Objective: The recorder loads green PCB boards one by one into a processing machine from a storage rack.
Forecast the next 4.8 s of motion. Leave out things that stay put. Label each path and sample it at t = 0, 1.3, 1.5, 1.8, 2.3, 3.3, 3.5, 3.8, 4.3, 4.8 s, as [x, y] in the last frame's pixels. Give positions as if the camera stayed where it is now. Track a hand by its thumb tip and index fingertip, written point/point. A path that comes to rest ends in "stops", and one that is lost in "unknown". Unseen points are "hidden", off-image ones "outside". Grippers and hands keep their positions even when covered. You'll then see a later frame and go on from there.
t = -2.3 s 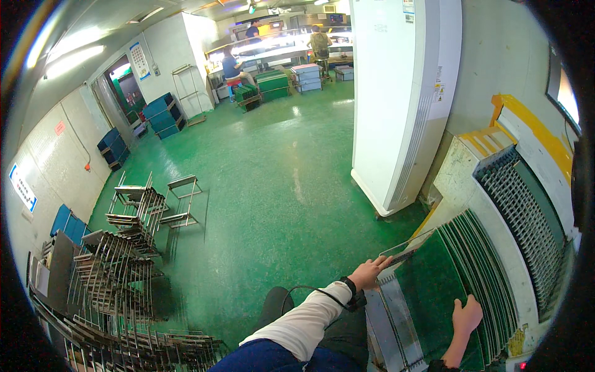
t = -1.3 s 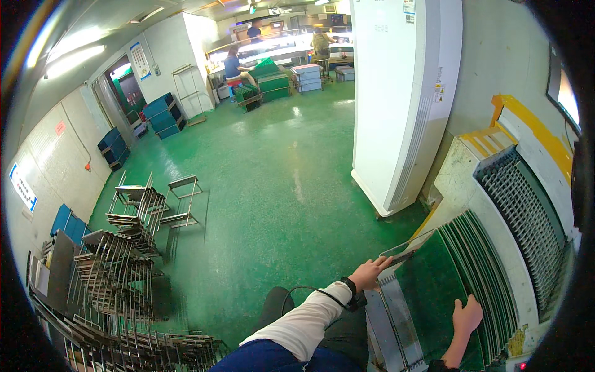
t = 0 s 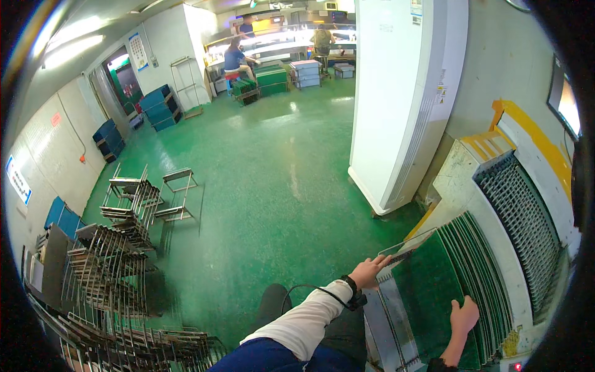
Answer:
green PCB board: [431, 294] [530, 237] [528, 232] [531, 236] [537, 228] [546, 215] stops
right hand: [455, 304]/[466, 301] [541, 300]/[540, 291] [533, 284]/[535, 278] [530, 270]/[529, 272] [532, 252]/[524, 253] [516, 239]/[520, 235] [517, 237]/[522, 233] [518, 237]/[524, 233] [505, 251]/[509, 243] [458, 308]/[471, 292]

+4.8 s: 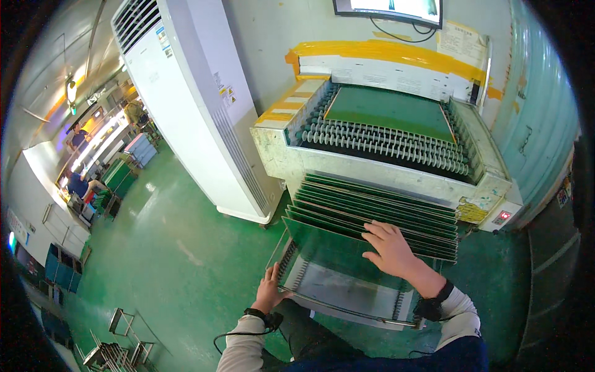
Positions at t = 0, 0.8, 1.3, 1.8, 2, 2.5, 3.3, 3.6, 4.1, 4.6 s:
right hand: [367, 255]/[366, 234] [364, 269]/[365, 244] [365, 256]/[369, 247] [370, 253]/[379, 249] stops

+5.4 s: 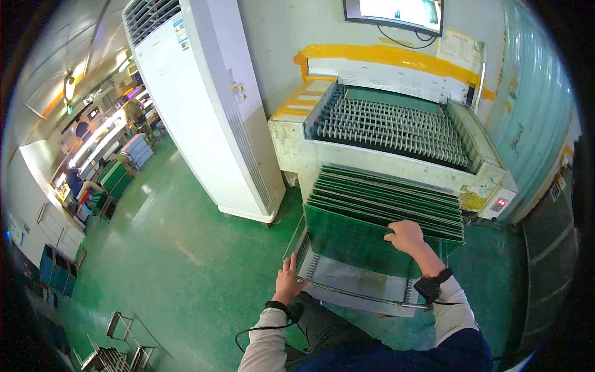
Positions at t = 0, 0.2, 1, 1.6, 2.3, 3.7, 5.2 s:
green PCB board: [372, 241] [377, 230] [394, 137] [399, 137] [396, 127] [385, 114] [385, 114]
right hand: [386, 237]/[393, 232] [398, 222]/[403, 213] [440, 167]/[437, 158] [414, 157]/[410, 159] [393, 144]/[390, 145] [379, 199]/[379, 185] [384, 233]/[391, 226]

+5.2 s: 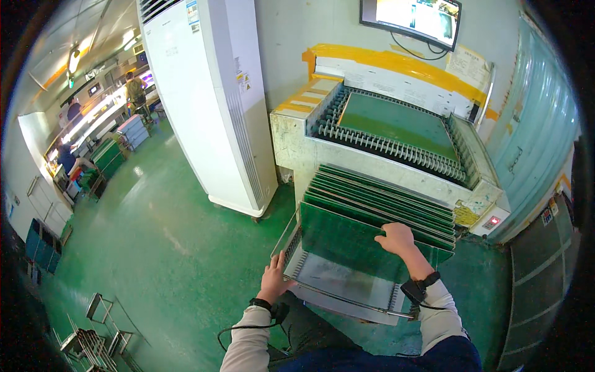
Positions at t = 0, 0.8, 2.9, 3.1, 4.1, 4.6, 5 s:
right hand: [376, 239]/[383, 232] [377, 240]/[383, 233] [385, 235]/[391, 222] stops

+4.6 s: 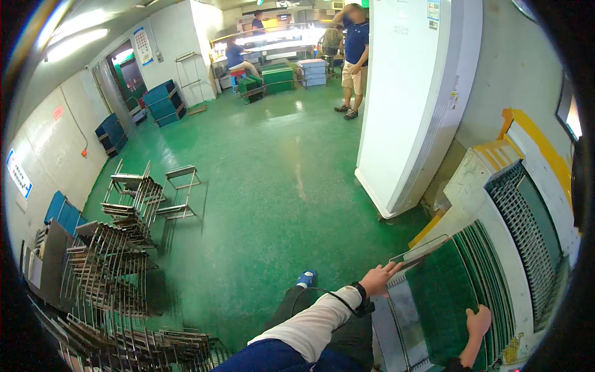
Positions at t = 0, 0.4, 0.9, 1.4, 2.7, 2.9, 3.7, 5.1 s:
green PCB board: [444, 301] [444, 299] [444, 300] [443, 299] [443, 300] [442, 300] [540, 253] [532, 241]

